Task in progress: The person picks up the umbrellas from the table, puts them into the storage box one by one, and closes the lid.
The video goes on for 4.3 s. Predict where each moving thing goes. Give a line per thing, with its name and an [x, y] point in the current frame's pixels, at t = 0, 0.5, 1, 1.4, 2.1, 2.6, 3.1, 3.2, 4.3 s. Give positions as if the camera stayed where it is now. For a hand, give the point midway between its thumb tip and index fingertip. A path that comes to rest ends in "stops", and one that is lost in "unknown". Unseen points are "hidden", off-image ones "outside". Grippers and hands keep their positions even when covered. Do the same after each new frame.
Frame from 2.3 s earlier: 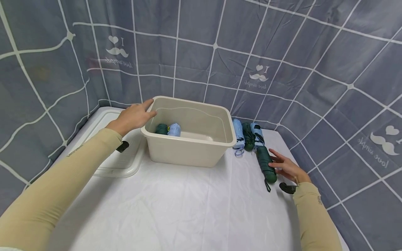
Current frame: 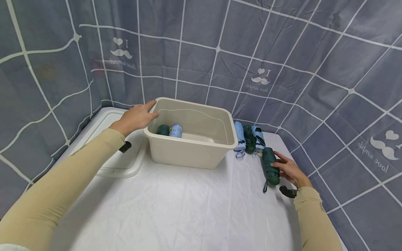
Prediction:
dark green tightly rolled umbrella: [271, 166] [273, 159] [274, 147] [273, 135] [254, 114] [231, 108] [209, 113] [207, 114] [191, 126]
right hand: [271, 157] [273, 151] [275, 137] [273, 124] [253, 102] [228, 98] [206, 103] [203, 105] [185, 122]

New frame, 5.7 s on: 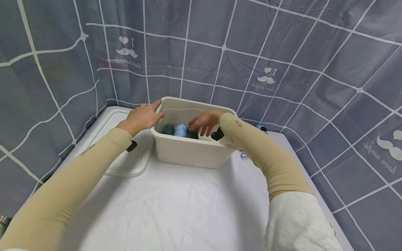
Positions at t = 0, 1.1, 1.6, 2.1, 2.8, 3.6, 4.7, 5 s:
right hand: [187, 127] [217, 112] [238, 110] [255, 114] [256, 123] [248, 130] [243, 133] [242, 133]

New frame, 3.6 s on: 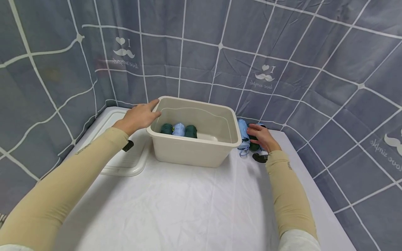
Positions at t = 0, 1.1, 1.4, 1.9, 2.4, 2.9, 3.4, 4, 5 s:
light blue folded umbrella: [244, 135] [243, 134] [241, 134] [240, 133] [240, 132] [242, 133] [246, 125] [250, 108] [228, 107]
right hand: [246, 128] [241, 132] [241, 131] [239, 131] [240, 131] [242, 130] [249, 122] [256, 104] [234, 99]

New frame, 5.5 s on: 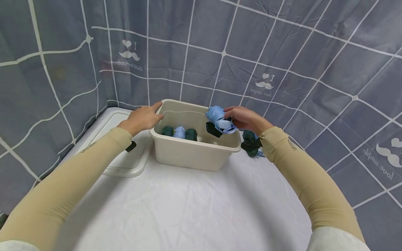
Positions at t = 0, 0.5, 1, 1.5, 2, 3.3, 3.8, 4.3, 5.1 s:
light blue folded umbrella: [220, 121] [212, 129] [206, 133] [202, 134] [203, 137] stops
right hand: [222, 113] [212, 122] [207, 130] [201, 130] [199, 135] [208, 120] [221, 114] [239, 111] [252, 118]

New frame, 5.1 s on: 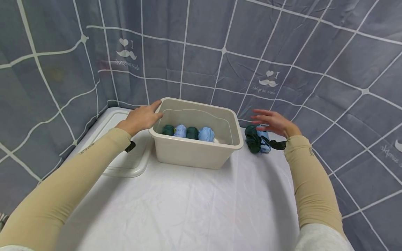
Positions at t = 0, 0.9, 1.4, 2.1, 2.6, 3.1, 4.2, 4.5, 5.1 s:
dark green loosely folded umbrella: [252, 139] [252, 139] [252, 139] [247, 147] [244, 149] stops
right hand: [253, 114] [260, 124] [259, 131] [254, 137] [252, 139] [249, 138] stops

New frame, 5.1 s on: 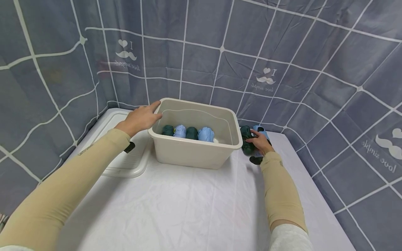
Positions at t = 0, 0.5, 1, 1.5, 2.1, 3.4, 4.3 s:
dark green loosely folded umbrella: [247, 140] [247, 140] [249, 133] [254, 121] [254, 109] [229, 107] [222, 123]
right hand: [247, 135] [247, 134] [250, 128] [255, 115] [255, 103] [224, 100] [214, 119]

